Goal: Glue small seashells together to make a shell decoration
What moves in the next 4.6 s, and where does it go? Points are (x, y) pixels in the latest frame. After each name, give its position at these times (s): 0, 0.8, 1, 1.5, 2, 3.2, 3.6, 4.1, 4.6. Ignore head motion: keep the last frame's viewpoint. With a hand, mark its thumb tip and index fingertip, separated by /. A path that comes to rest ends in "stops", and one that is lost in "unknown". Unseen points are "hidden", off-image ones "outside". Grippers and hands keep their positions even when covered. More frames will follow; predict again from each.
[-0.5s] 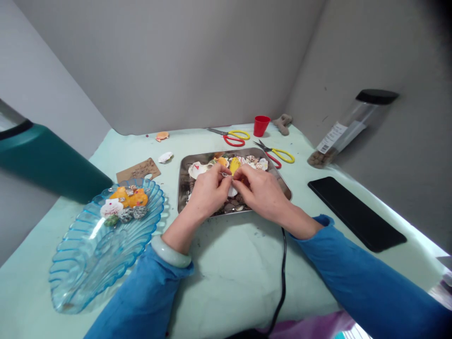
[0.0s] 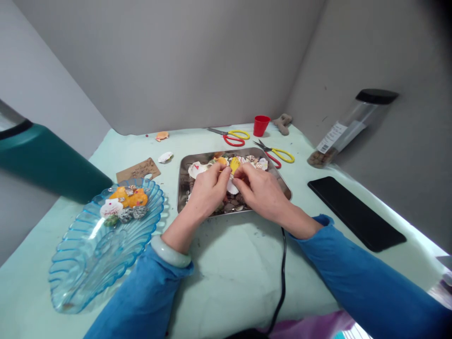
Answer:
left hand: (230, 170)/(231, 176) (230, 172)/(234, 172) (236, 172)/(235, 174) (239, 173)/(236, 179) (231, 174)/(237, 177) (229, 175)/(230, 181) (231, 171)/(229, 184) (232, 172)/(229, 186) (237, 177)/(232, 190)

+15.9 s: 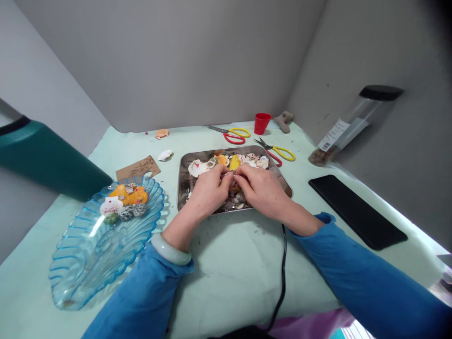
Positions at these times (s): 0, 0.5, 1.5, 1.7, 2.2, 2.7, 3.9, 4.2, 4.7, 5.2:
right hand: (237, 177)/(239, 182) (238, 177)/(239, 182) (238, 177)/(239, 183) (238, 177)/(239, 183) (240, 175)/(239, 179) (241, 174)/(235, 172) (240, 173)/(235, 175) (239, 175)/(237, 180) stops

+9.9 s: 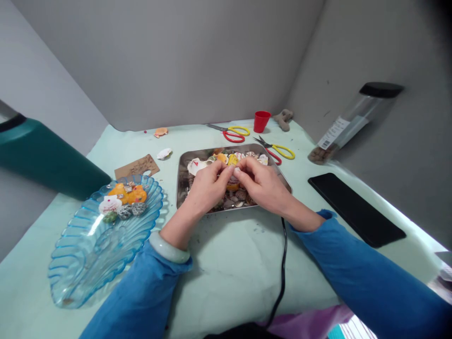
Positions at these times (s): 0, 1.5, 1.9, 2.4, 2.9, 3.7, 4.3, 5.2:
right hand: (238, 171)/(240, 176) (236, 173)/(236, 175) (236, 174)/(235, 170) (237, 175)/(236, 172) (236, 173)/(237, 170) (236, 174)/(239, 174) (235, 179)/(235, 177) (235, 180)/(239, 181)

